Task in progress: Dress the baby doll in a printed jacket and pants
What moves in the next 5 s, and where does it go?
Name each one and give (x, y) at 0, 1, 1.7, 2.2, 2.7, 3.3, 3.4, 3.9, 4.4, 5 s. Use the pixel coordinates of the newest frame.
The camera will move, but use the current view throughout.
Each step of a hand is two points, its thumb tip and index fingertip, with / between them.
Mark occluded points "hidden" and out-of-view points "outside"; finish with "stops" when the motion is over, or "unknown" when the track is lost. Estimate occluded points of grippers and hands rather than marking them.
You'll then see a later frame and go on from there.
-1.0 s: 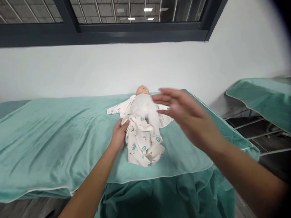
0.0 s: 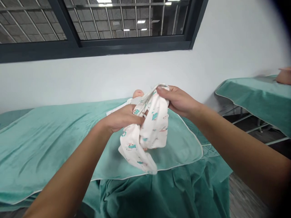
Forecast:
white printed baby pants: (145, 130) (146, 132) (143, 145) (145, 150) (147, 137) (145, 126) (143, 128) (139, 131) (139, 132) (142, 133)
left hand: (150, 121)/(149, 119) (146, 106)/(151, 107) (151, 130)/(151, 130) (155, 138)/(157, 139) (152, 126)/(152, 124) (145, 113)/(144, 113) (145, 114)/(144, 114) (140, 114)/(140, 117) (139, 116)/(137, 118) (141, 119)/(142, 118)
right hand: (155, 91)/(153, 101) (148, 113)/(145, 116) (152, 138)/(149, 137) (156, 137)/(153, 135) (158, 124)/(157, 123) (156, 117)/(155, 116) (155, 118)/(156, 117) (143, 120)/(143, 113) (143, 120)/(141, 118) (143, 117)/(144, 116)

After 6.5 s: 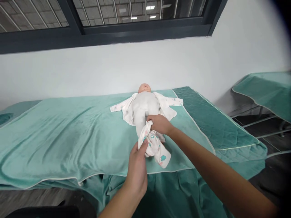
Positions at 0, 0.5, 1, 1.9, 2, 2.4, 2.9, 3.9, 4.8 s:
white printed baby pants: (152, 144) (151, 148) (150, 150) (148, 141) (149, 144) (149, 144) (144, 135) (143, 132) (147, 125)
left hand: (149, 140)/(150, 136) (142, 150)/(141, 144) (140, 153)/(140, 150) (137, 134)/(137, 137) (139, 143)/(138, 140) (141, 146)/(140, 141) (131, 124)/(133, 121) (131, 119)/(133, 116) (131, 119)/(132, 117)
right hand: (149, 126)/(148, 125) (149, 135)/(148, 127) (148, 138)/(149, 129) (148, 128)/(149, 128) (149, 131)/(147, 129) (148, 135)/(148, 129) (146, 124)/(149, 124) (145, 125)/(147, 126) (151, 98)/(151, 99)

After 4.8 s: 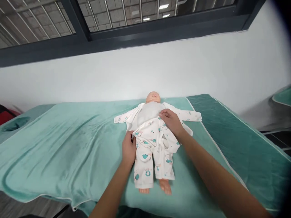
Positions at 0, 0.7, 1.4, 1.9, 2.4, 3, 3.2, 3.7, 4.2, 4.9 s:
left hand: (135, 137)/(137, 135) (154, 125)/(152, 125) (143, 121)/(138, 122) (139, 128)/(140, 125) (138, 125)/(139, 123) (139, 127)/(140, 124) (139, 128)/(138, 125) (139, 123)/(138, 120) (143, 125)/(145, 120) (144, 124)/(147, 120)
right hand: (160, 114)/(161, 115) (163, 120)/(162, 119) (165, 117)/(167, 119) (166, 122)/(170, 129) (166, 141)/(164, 141) (169, 129)/(169, 129) (169, 129)/(171, 131) (170, 122)/(173, 124) (166, 126)/(167, 120) (167, 124)/(167, 121)

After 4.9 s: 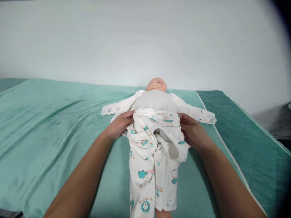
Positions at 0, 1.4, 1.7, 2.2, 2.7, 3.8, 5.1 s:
white printed baby pants: (155, 156) (155, 157) (155, 157) (155, 157) (155, 155) (152, 143) (153, 145)
left hand: (141, 121)/(145, 115) (145, 119)/(141, 116) (146, 120)/(144, 118) (146, 119)/(143, 118) (144, 116)/(142, 116) (138, 100)/(137, 102) (137, 113)/(140, 116)
right hand: (174, 125)/(174, 121) (170, 122)/(173, 118) (167, 124)/(171, 123) (169, 120)/(172, 122) (171, 117)/(172, 121) (172, 104)/(174, 106) (171, 116)/(169, 117)

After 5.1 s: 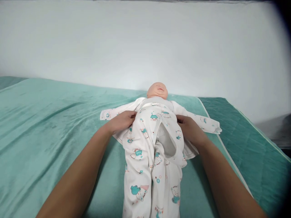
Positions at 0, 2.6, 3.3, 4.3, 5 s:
white printed baby pants: (154, 156) (153, 152) (153, 153) (153, 149) (151, 139)
right hand: (173, 124)/(171, 126) (170, 118)/(166, 117) (172, 111)/(171, 108) (170, 102)/(170, 102) outside/(149, 212)

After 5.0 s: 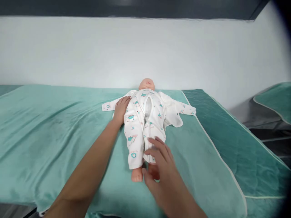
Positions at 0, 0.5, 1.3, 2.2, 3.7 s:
white printed baby pants: (145, 124) (145, 125) (143, 128) (145, 129) (143, 131)
left hand: (131, 107)/(133, 99) (131, 106)/(134, 98) (130, 99)/(129, 101) (126, 101)/(128, 100) (125, 103)/(128, 101)
right hand: (146, 167)/(143, 155) (141, 164)/(135, 163) (144, 171)/(135, 169) (165, 171)/(160, 158) (164, 181)/(160, 179)

